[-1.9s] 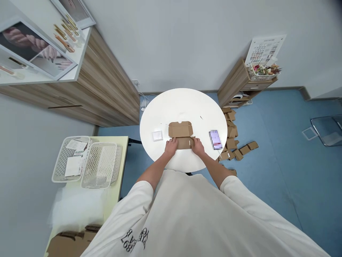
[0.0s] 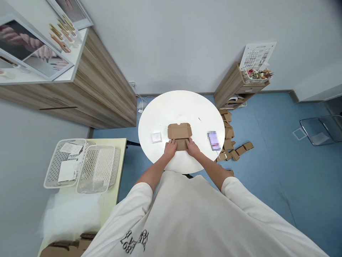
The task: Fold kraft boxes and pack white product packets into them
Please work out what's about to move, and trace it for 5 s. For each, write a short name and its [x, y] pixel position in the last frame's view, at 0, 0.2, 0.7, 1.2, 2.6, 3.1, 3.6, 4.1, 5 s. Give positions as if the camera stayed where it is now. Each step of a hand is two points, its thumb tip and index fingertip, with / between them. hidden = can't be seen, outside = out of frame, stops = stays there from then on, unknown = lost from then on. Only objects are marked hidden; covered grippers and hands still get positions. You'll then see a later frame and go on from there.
white product packet: [156, 137] [156, 137] [156, 137] [156, 137] [182, 144] [180, 144] [180, 144] [180, 144] hidden
left hand: [174, 150]/[177, 144] [174, 150]/[177, 143] [167, 142]/[167, 138] [155, 139]/[150, 137] [179, 146]/[178, 141] [180, 152]/[183, 148] [167, 138]/[165, 134] [171, 134]/[171, 133] [169, 133]/[172, 137]
right hand: [188, 149]/[186, 141] [188, 149]/[185, 138] [187, 149]/[184, 139] [187, 149]/[184, 139] [188, 148]/[185, 139] [187, 148]/[185, 138] [192, 138]/[193, 133] unknown

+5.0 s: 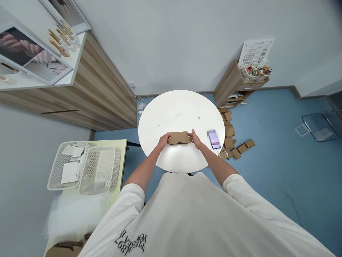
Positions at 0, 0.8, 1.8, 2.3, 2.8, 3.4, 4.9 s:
brown kraft mailer box: [179, 138] [179, 140] [179, 138] [178, 136] [178, 137] [178, 137] [175, 145]
left hand: [169, 133]/[172, 137] [171, 148]/[171, 142] [170, 139]/[168, 135] [169, 138]/[169, 134] [170, 138]/[171, 133] [170, 146]/[169, 134] [171, 152]/[168, 144]
right hand: [193, 130]/[186, 134] [187, 146]/[186, 141] [188, 138]/[187, 133] [188, 137]/[187, 133] [187, 137]/[185, 132] [185, 143]/[187, 133] [182, 150]/[184, 144]

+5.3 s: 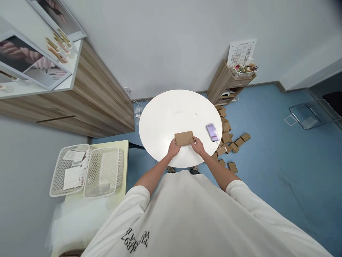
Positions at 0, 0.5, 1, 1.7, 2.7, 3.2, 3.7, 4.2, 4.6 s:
brown kraft mailer box: [184, 138] [214, 134] [245, 131] hidden hidden hidden hidden hidden hidden
left hand: [181, 146]/[178, 137] [210, 142]/[207, 133] [230, 139]/[226, 127] [215, 140]/[209, 130] [186, 150]/[181, 142] [162, 165]/[155, 161] [121, 185]/[115, 178] [88, 205]/[82, 195] [88, 205]/[81, 195]
right hand: [192, 142]/[192, 137] [224, 137]/[222, 134] [250, 135]/[248, 130] [230, 136]/[227, 131] [200, 142]/[196, 139] [173, 149]/[168, 148] [134, 167]/[129, 167] [101, 188]/[99, 187] [99, 192]/[99, 186]

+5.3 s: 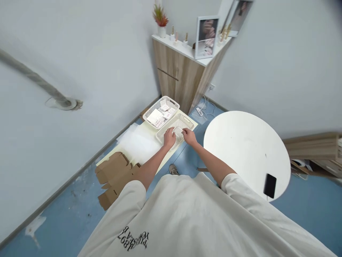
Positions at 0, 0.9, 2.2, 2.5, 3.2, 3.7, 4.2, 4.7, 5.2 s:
clear hinged plastic case: [178, 131] [234, 165] [251, 175] [251, 175] [246, 169] [244, 169] [243, 169] [241, 168] [240, 168]
left hand: [174, 134]/[176, 128] [236, 168]/[233, 159] [258, 182]/[255, 172] [256, 181]/[253, 171] [248, 170]/[248, 167] [246, 168]/[245, 167] [246, 169]/[244, 167] [242, 172]/[240, 164] [239, 174]/[238, 167]
right hand: [184, 132]/[182, 130] [246, 171]/[243, 168] [257, 183]/[257, 180] [257, 181]/[256, 178] [258, 176]/[254, 172] [256, 174]/[250, 173] [254, 177]/[250, 176] [254, 175]/[252, 169] [249, 179]/[246, 173]

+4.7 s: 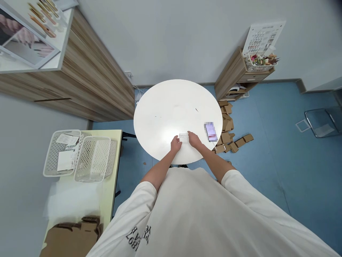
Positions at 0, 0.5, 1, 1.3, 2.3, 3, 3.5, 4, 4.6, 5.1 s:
clear hinged plastic case: [183, 137] [183, 137] [179, 134] [178, 130] stops
card of dark press-on nails: hidden hidden hidden hidden hidden hidden hidden hidden [67, 135] [136, 130]
left hand: [182, 142]/[178, 135] [180, 146]/[178, 139] [176, 143]/[175, 137] [172, 141]/[169, 135] [106, 153]/[106, 149] [68, 152]/[69, 147] [78, 142]/[77, 139] [64, 145]/[66, 140] [84, 131]/[87, 128] [142, 132]/[142, 128]
right hand: [190, 138]/[187, 133] [189, 143]/[186, 140] [184, 141]/[182, 136] [185, 137]/[183, 133] [116, 146]/[112, 145] [77, 147]/[74, 146] [75, 139]/[73, 139] [71, 141]/[68, 141] [89, 133]/[90, 133] [148, 128]/[149, 128]

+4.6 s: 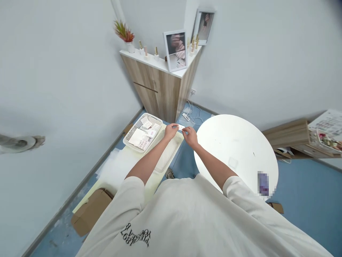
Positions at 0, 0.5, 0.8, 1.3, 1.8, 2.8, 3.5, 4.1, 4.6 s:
card of dark press-on nails: [181, 128] [220, 150] [236, 161] [245, 170] [241, 172] [236, 168] stops
left hand: [178, 127]/[179, 126] [211, 150]/[211, 146] [225, 161]/[224, 155] [232, 169]/[231, 164] [231, 172]/[228, 167] [232, 165]/[229, 159] [226, 167]/[228, 161] [226, 175]/[230, 170] [224, 178]/[228, 172]
right hand: [183, 132]/[181, 131] [221, 151]/[220, 151] [235, 162]/[233, 161] [242, 171]/[239, 171] [239, 175]/[235, 174] [241, 165]/[238, 163] [241, 166]/[236, 163] [233, 178]/[230, 169] [232, 180]/[229, 169]

